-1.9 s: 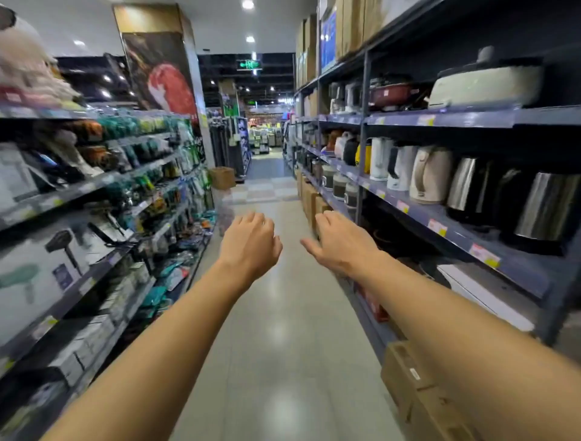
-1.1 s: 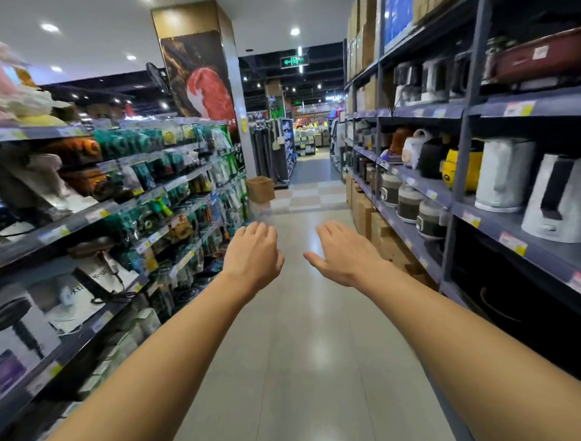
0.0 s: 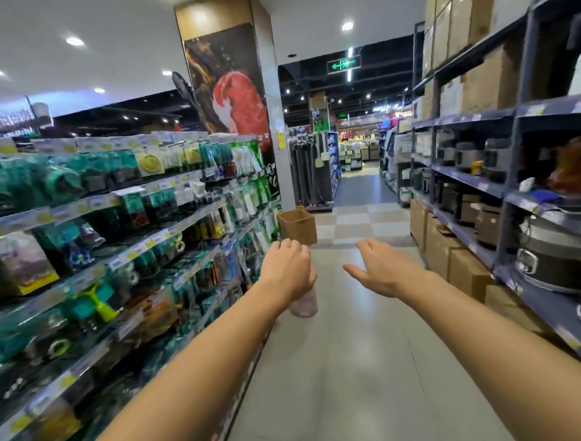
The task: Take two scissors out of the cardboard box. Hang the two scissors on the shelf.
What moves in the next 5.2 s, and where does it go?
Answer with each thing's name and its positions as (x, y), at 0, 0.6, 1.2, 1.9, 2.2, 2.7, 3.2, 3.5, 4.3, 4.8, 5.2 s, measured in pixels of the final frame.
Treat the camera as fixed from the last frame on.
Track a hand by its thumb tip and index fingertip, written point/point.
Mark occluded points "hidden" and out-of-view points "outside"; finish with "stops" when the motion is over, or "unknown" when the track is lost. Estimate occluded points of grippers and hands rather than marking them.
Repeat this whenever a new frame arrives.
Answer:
scissors in teal and black pack: hidden hidden hidden hidden hidden hidden (295, 233) (296, 234) (295, 232) (295, 220) (292, 211)
scissors in teal and black pack: hidden hidden hidden hidden hidden hidden (292, 231) (293, 230) (293, 229) (292, 220) (289, 209)
left hand: (313, 263)/(300, 253) (315, 221)/(308, 218) (320, 203)/(315, 202) (304, 212)/(299, 212) (298, 219)/(292, 219) (295, 229)/(289, 232) (298, 231)/(295, 235) (298, 233)/(296, 237) (298, 231)/(299, 233) (297, 221)/(295, 220) (295, 212)/(294, 211)
right hand: (345, 263)/(361, 253) (327, 218)/(334, 213) (331, 197)/(335, 195) (307, 206)/(307, 206) (297, 213)/(296, 213) (291, 227)/(288, 229) (292, 229)/(287, 231) (293, 229)/(290, 229) (294, 227)/(293, 228) (292, 220)/(294, 217) (290, 208)/(290, 208)

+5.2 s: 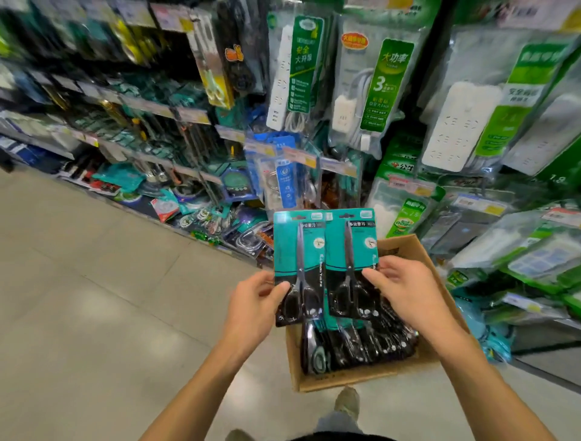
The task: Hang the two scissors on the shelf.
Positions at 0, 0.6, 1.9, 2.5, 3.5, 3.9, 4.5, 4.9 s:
scissors in teal and black pack: (299, 268) (65, 232) (64, 84) (114, 72) (142, 74) (140, 71) stops
scissors in teal and black pack: (351, 264) (149, 234) (121, 99) (150, 86) (177, 65) (184, 67) (175, 65) (187, 64)
left hand: (287, 281)/(289, 279) (47, 255)/(51, 253) (50, 91)/(50, 91) (106, 78)/(101, 76) (132, 81)/(129, 79) (127, 76)/(130, 78) (126, 76)/(129, 76) (126, 72)/(127, 73)
right hand: (362, 271)/(365, 275) (162, 241)/(158, 241) (120, 100)/(124, 97) (151, 91)/(144, 87) (171, 67)/(178, 59) (176, 66)/(186, 63) (167, 60)/(169, 67) (182, 64)/(180, 61)

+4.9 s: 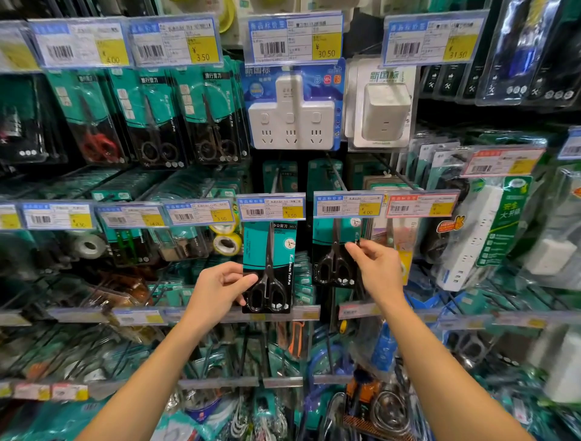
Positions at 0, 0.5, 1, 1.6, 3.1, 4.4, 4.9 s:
scissors in teal and black pack: (270, 264) (270, 258) (271, 256) (272, 259) (265, 257) (277, 229) (281, 219)
scissors in teal and black pack: (336, 241) (330, 226) (326, 217) (332, 210) stops
left hand: (253, 276)/(253, 276) (255, 267)/(250, 270) (257, 263)/(250, 269) (259, 269)/(253, 269) (258, 276)/(263, 267) (267, 243)/(261, 244) (269, 231)/(260, 231)
right hand: (347, 245)/(348, 242) (340, 228)/(348, 226) (336, 219)/(334, 227) (324, 247)/(324, 250) (288, 276)/(285, 271) (293, 245)/(294, 239) (293, 230)/(299, 227)

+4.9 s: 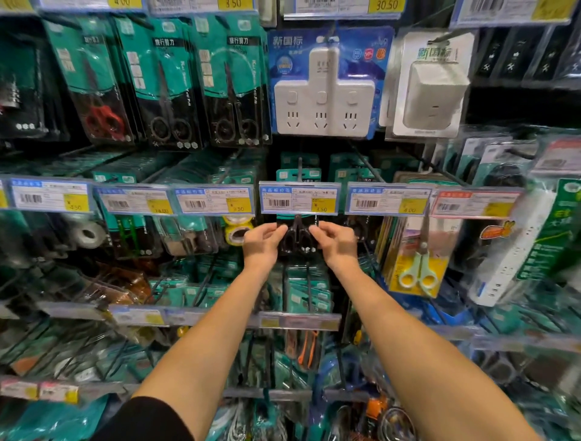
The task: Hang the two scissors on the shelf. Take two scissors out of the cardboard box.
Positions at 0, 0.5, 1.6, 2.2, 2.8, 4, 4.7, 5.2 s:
left hand: (285, 229)/(275, 228) (276, 228)/(280, 236) (488, 402)/(459, 362) outside outside outside outside outside
right hand: (311, 229)/(317, 226) (309, 228)/(311, 232) (528, 417)/(539, 405) outside outside outside outside outside

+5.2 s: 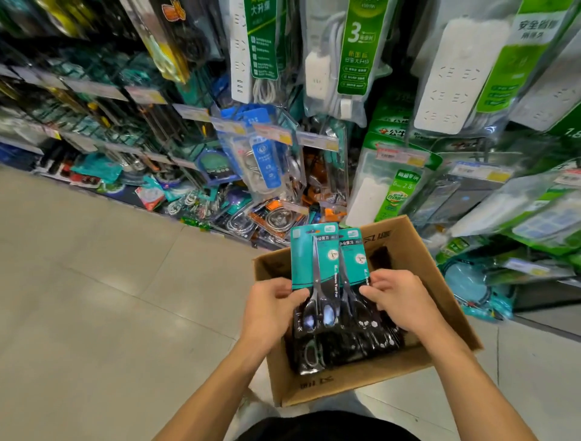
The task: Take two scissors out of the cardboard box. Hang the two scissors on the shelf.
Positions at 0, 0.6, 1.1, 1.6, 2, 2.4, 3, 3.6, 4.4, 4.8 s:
scissors in teal and black pack: (316, 277) (86, 236) outside outside (41, 83) (68, 60) (85, 56) (78, 55) (92, 48) (90, 44)
scissors in teal and black pack: (352, 277) (164, 226) (34, 204) (55, 111) (90, 75) (100, 50) (79, 27) (104, 34) (128, 9) outside
left hand: (307, 288)/(305, 290) (81, 250)/(79, 249) outside outside (28, 88)/(35, 89) (61, 65)/(60, 64) (67, 56)/(78, 58) (61, 56)/(70, 56) (77, 50)/(81, 48) (74, 45)/(80, 40)
right hand: (359, 287)/(363, 293) (181, 242)/(183, 231) (61, 212)/(50, 205) (70, 122)/(77, 112) (99, 83)/(114, 80) (106, 59)/(127, 58) (104, 43)/(92, 29) (112, 38)/(133, 37) (137, 18)/(153, 20) (141, 18)/(147, 33)

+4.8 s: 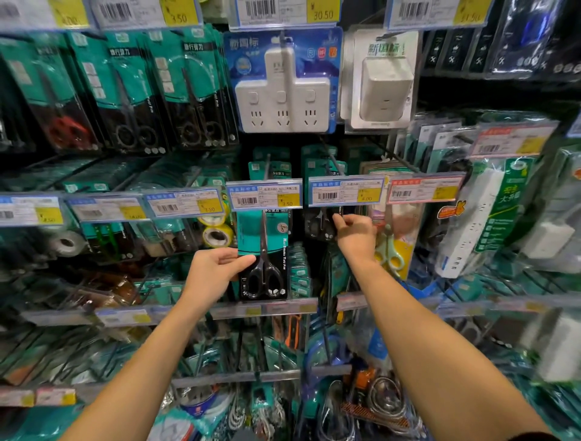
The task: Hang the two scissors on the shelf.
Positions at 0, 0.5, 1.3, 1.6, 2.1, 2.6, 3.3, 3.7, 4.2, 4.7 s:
scissors in teal and black pack: (263, 252) (275, 258) (265, 266) (265, 259) (268, 246) (271, 224) (274, 209) (274, 210) (272, 205) (272, 205)
left hand: (250, 258)/(240, 250) (266, 269)/(263, 267) (258, 278)/(255, 286) (258, 270)/(255, 279) (261, 248)/(258, 265) (263, 232)/(258, 242) (260, 222)/(253, 223) (260, 231)/(256, 231) (313, 271)/(304, 255) outside/(410, 425)
right hand: (336, 215)/(334, 229) (296, 267)/(299, 265) (279, 281)/(274, 272) (278, 273)/(272, 269) (282, 253)/(277, 251) (284, 237)/(284, 235) (284, 220)/(291, 222) (292, 224)/(295, 227) (331, 278)/(338, 265) outside

